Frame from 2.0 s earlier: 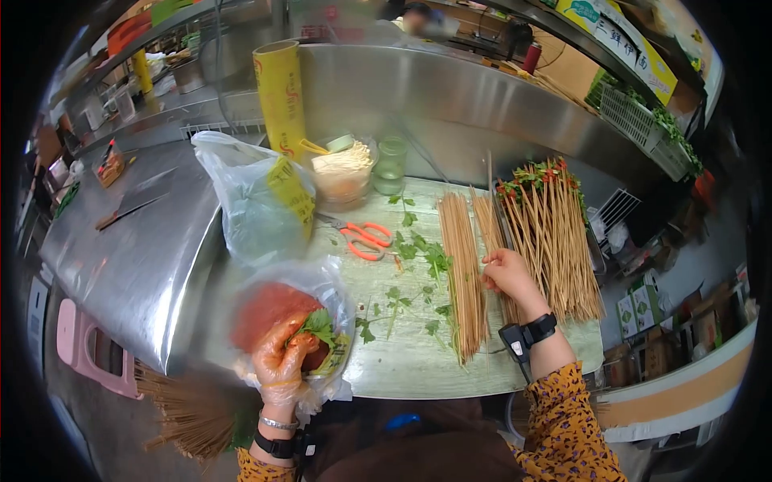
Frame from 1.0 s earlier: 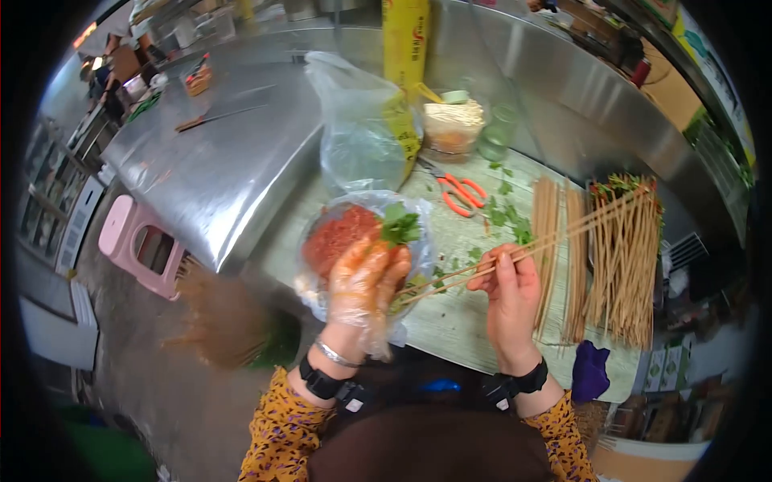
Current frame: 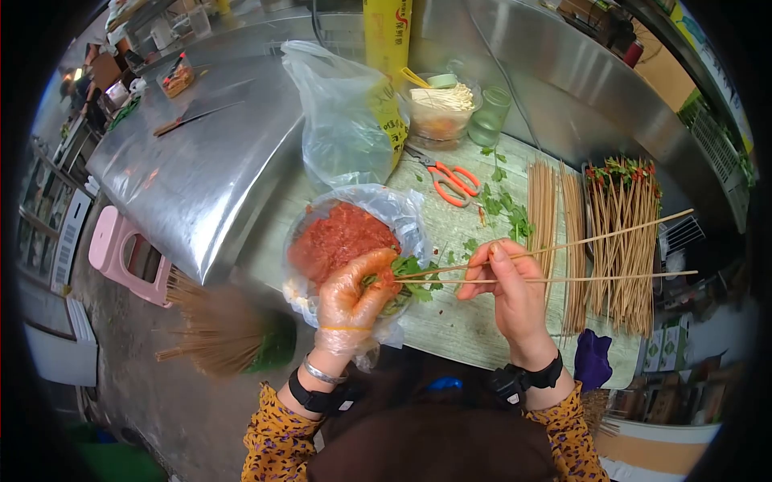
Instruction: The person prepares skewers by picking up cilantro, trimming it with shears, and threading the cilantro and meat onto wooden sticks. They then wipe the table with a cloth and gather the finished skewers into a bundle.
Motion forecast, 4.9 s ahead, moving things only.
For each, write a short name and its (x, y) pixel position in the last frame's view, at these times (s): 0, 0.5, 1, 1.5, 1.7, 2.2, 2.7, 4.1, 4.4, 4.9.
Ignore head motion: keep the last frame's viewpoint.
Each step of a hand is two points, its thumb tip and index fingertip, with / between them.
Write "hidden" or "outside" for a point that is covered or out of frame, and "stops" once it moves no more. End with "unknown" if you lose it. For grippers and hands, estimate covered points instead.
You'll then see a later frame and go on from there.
pair of wooden skewers: (540, 264) (540, 274) (528, 285) (527, 302) (527, 303) (514, 306) (502, 360) hidden hidden hidden
meat and cilantro roll: (408, 275) (408, 273) (393, 260) (389, 255) (390, 256) (387, 253) (391, 248) hidden hidden hidden
left hand: (389, 280)/(393, 263) (385, 286)/(389, 263) (372, 272)/(377, 252) (369, 272)/(375, 253) (371, 273)/(375, 254) (367, 270)/(371, 252) (377, 271)/(374, 248) (325, 254)/(316, 223) (337, 255)/(325, 225) (337, 253)/(330, 228)
right hand: (498, 245)/(474, 263) (493, 253)/(470, 266) (503, 263)/(476, 272) (500, 280)/(475, 285) (499, 281)/(473, 286) (481, 280)/(457, 283) (441, 306)/(432, 301) (666, 239)/(664, 227) (658, 239)/(650, 228) (533, 238)/(538, 236)

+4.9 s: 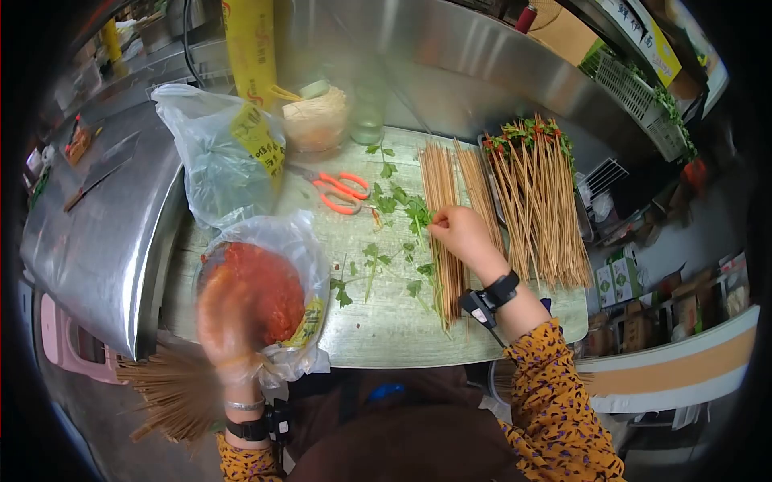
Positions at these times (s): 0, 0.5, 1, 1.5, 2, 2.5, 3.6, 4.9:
small bunch of cilantro sprigs: (417, 214) (463, 197) (417, 214) (420, 213) (460, 187) (426, 204) (392, 248) (343, 303)
left hand: (233, 300)/(221, 276) (235, 301)/(227, 275) (229, 301)/(225, 278) (231, 302)/(227, 280) (232, 302)/(227, 281) (232, 302)/(228, 281) (232, 301)/(231, 283) (320, 315)/(318, 306)
right hand: (434, 227)/(440, 223) (467, 200)/(465, 207) (414, 218)/(422, 222) (431, 236)/(447, 230) (457, 215)/(455, 213) (436, 230)/(431, 226) (421, 225)/(404, 227) (393, 297)/(386, 275)

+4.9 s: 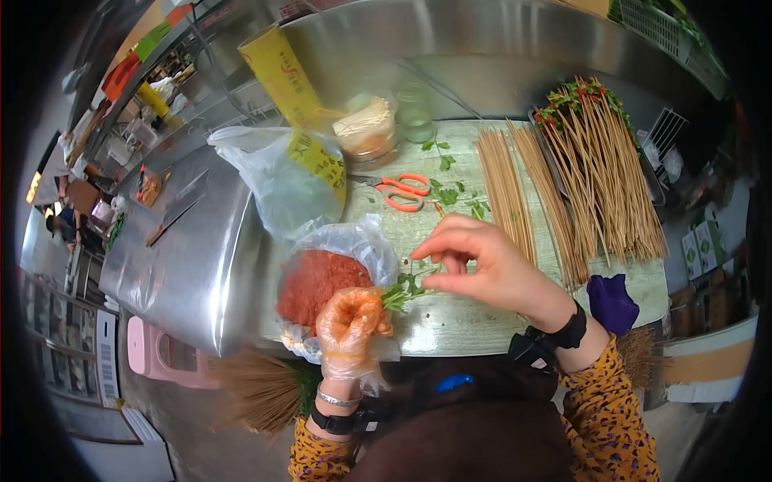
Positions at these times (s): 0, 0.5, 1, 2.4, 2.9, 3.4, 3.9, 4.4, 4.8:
small bunch of cilantro sprigs: (399, 293) (388, 293) (388, 299) (418, 324) (417, 326) (418, 327) (417, 328) (355, 330) (351, 321)
slice of marinated meat: hidden hidden hidden hidden (318, 285) (312, 279) (301, 283) (352, 306) (361, 323)
left hand: (374, 304)/(373, 297) (368, 300)/(371, 291) (343, 313)/(333, 284) (309, 289)/(312, 285) (323, 300)/(322, 286) (306, 284)/(307, 283) (292, 284)/(298, 277) (334, 312)/(347, 301) (363, 321)/(365, 301)
right hand: (432, 282)/(423, 263) (404, 301)/(391, 279) (411, 297)/(407, 286) (433, 325)/(432, 317) (432, 326)/(430, 319) (432, 326)/(430, 319) (433, 328)/(432, 319) (373, 323)/(370, 315) (377, 312)/(375, 304)

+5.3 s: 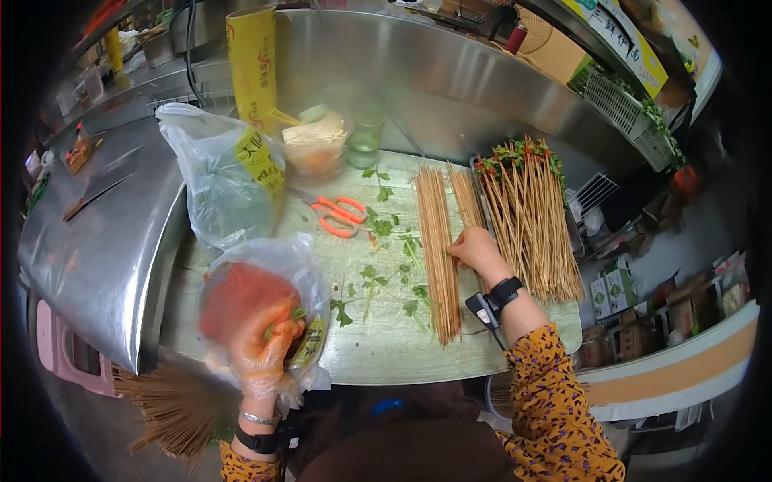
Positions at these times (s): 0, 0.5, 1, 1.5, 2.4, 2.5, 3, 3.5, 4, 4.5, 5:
small bunch of cilantro sprigs: (291, 317) (289, 316) (265, 300) (296, 336) (302, 324) (292, 318) (284, 315) (283, 310) (280, 304) hidden hidden
slice of marinated meat: (289, 327) (286, 327) (273, 310) (293, 340) (302, 337) (291, 331) (282, 328) (282, 322) (280, 316) (272, 318) hidden
pair of wooden skewers: (466, 241) (462, 230) (383, 293) (417, 287) (425, 281) (419, 296) (423, 321) (413, 355) (399, 400) (402, 342) hidden
left hand: (287, 325)/(284, 307) (281, 326)/(276, 308) (256, 316)/(254, 300) (290, 342)/(286, 323) (289, 340)/(288, 319) (280, 337)/(279, 315) (271, 335)/(271, 314) (280, 336)/(271, 309) (275, 328)/(270, 305) (216, 318)/(208, 288) (243, 325)/(216, 292)
right hand: (450, 249)/(460, 256) (458, 226)/(457, 233) (361, 307)/(355, 302) (390, 273)/(365, 292) (372, 279)/(354, 299) (387, 284)/(365, 300) (389, 307)/(368, 319) (368, 339)/(352, 340) (322, 362)/(311, 354) (405, 350)/(388, 340) (576, 209)/(567, 197)

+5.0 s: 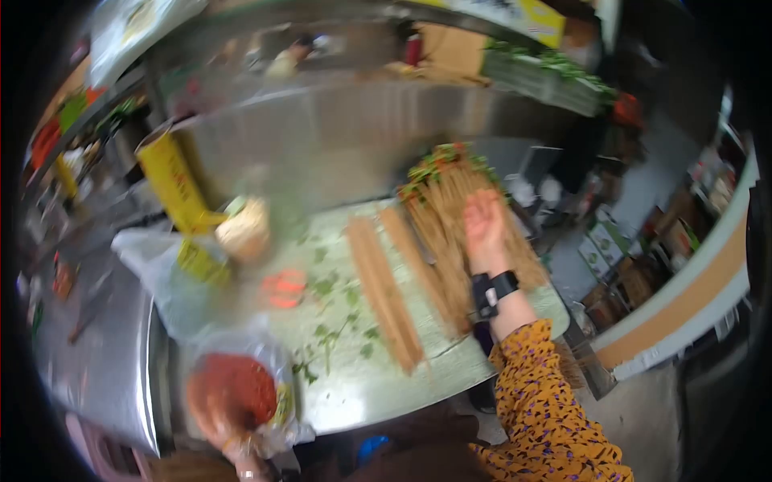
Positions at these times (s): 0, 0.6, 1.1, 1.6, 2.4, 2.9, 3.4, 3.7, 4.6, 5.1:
pile of bare wooden skewers: (384, 293) (384, 293) (411, 268) stops
handful of cilantro scraps: hidden (334, 332) (334, 332) (340, 339) (375, 348) (375, 348) (375, 348) (375, 348) (375, 345) (381, 369)
left hand: (218, 399)/(194, 378) (218, 397)/(203, 378) (219, 397)/(207, 382) (220, 396)/(210, 381) stops
right hand: (497, 200)/(486, 191) (355, 294)/(351, 285) (379, 287)/(380, 271) (344, 353)/(345, 344) (319, 267)/(313, 270) (295, 321)/(285, 321) (394, 314)/(378, 304) (438, 355)/(409, 326) (388, 332)/(381, 315) (387, 390)/(371, 358)

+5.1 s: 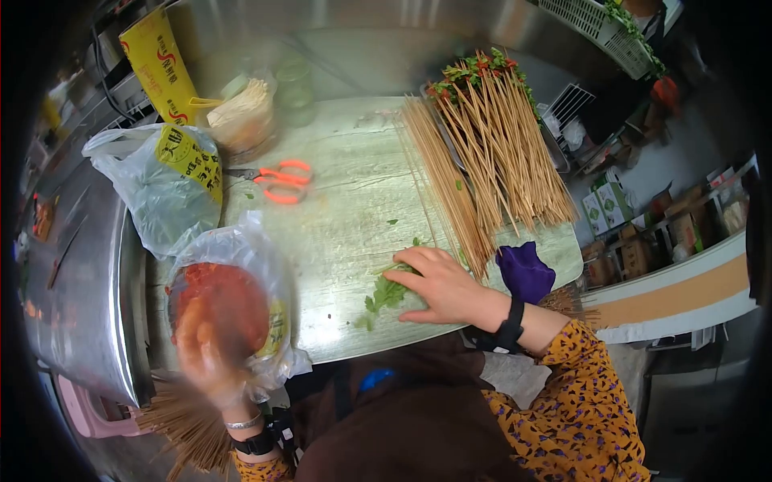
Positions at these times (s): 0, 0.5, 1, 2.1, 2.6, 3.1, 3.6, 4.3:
handful of cilantro scraps: (392, 287) (381, 289) (477, 245) hidden hidden hidden hidden hidden
small cilantro leaf: hidden hidden hidden (463, 255) (463, 255) (460, 275) (486, 261) hidden
right hand: (403, 315)/(389, 273) (402, 296)/(397, 289) (493, 248)/(478, 240) (509, 255)/(519, 255) (503, 355)/(499, 349) (468, 279)/(465, 264) (492, 278)/(496, 280) (485, 278)/(482, 276)

